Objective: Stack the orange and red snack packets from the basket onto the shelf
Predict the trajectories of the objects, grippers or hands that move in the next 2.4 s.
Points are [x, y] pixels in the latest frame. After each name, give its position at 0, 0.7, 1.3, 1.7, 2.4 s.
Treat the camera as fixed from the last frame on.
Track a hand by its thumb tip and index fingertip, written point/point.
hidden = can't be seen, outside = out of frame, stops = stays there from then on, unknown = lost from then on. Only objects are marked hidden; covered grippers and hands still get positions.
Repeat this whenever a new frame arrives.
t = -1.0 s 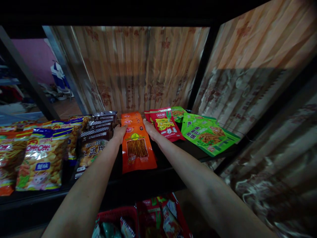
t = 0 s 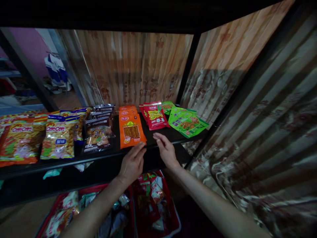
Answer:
left hand: [141, 156]/[150, 150] [130, 147]/[129, 140] [130, 145]/[129, 141] [129, 145]/[129, 140] [127, 146]/[129, 140]
right hand: [157, 140]/[154, 135] [145, 138]/[143, 130] [141, 138]/[143, 132] [140, 143]/[143, 130] [140, 143]/[138, 138]

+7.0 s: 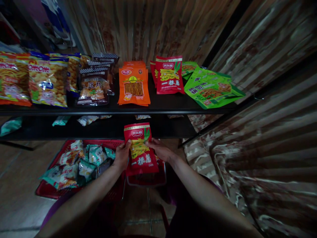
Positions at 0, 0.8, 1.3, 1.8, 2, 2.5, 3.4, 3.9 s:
red snack packet: [140, 149] [141, 147] [140, 149] [137, 148] [131, 145] [135, 139] [136, 135] [137, 136]
left hand: [133, 140]/[134, 142] [131, 148]/[131, 150] [131, 149]/[131, 149] [129, 148]/[128, 148] [125, 145]/[125, 146] [131, 153]/[130, 150] [137, 155]/[134, 147] [134, 156]/[133, 150]
right hand: [146, 142]/[143, 140] [148, 143]/[146, 142] [150, 142]/[147, 142] [149, 139]/[146, 140] [145, 147]/[144, 145] [147, 145]/[148, 143] [142, 153]/[142, 147] [145, 151]/[145, 147]

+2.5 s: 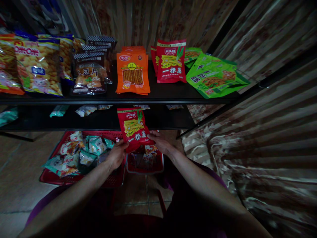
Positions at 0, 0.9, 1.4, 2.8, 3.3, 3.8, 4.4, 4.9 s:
red snack packet: [134, 129] [135, 125] [136, 126] [125, 126] [141, 146] [142, 145] [136, 139] [139, 137]
left hand: [131, 142]/[129, 140] [136, 144]/[134, 137] [134, 145]/[133, 139] [132, 132]/[132, 131] [138, 147]/[142, 144] [134, 139]/[137, 137] [126, 135]/[130, 135] [133, 144]/[134, 138]
right hand: [147, 135]/[147, 133] [141, 142]/[142, 137] [144, 140]/[144, 137] [135, 157]/[132, 141] [152, 131]/[149, 131] [152, 132]/[151, 130] [148, 139]/[147, 137] [150, 136]/[149, 134]

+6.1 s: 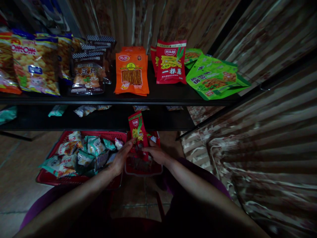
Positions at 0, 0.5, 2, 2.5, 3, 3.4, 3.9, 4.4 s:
red snack packet: [139, 136] [143, 135] [144, 150] [154, 160] [202, 68] [195, 56] [211, 59] [176, 56]
left hand: [131, 143]/[136, 139] [129, 144]/[128, 141] unknown
right hand: [141, 150]/[138, 139] [150, 147]/[145, 142] [149, 145]/[146, 146] [174, 158]/[159, 149] [233, 47]/[217, 61] [219, 39]/[210, 48] [222, 73]/[218, 72] [190, 68]/[187, 73]

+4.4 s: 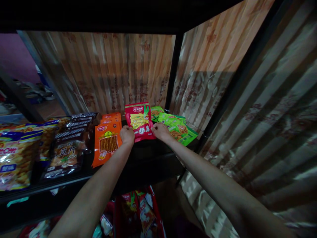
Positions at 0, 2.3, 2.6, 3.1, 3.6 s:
red snack packet: [140, 122] [141, 130] stops
left hand: [131, 128]/[133, 128] [133, 129]/[128, 126] [134, 130]/[126, 125] [145, 139]/[142, 129] [145, 145]/[144, 135]
right hand: [153, 128]/[151, 131] [146, 121]/[147, 119] [148, 122]/[148, 122] [150, 121]/[149, 122] [148, 131]/[147, 125]

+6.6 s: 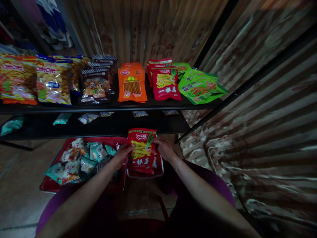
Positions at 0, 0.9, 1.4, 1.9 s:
red snack packet: [142, 151] [143, 145] [143, 144] [140, 140]
left hand: [136, 145]/[136, 144] [135, 150]/[136, 150] [139, 153]/[138, 155] [135, 149]/[133, 149]
right hand: [155, 141]/[154, 142] [149, 140]/[147, 140] [149, 138]/[149, 139] [149, 146]/[145, 140]

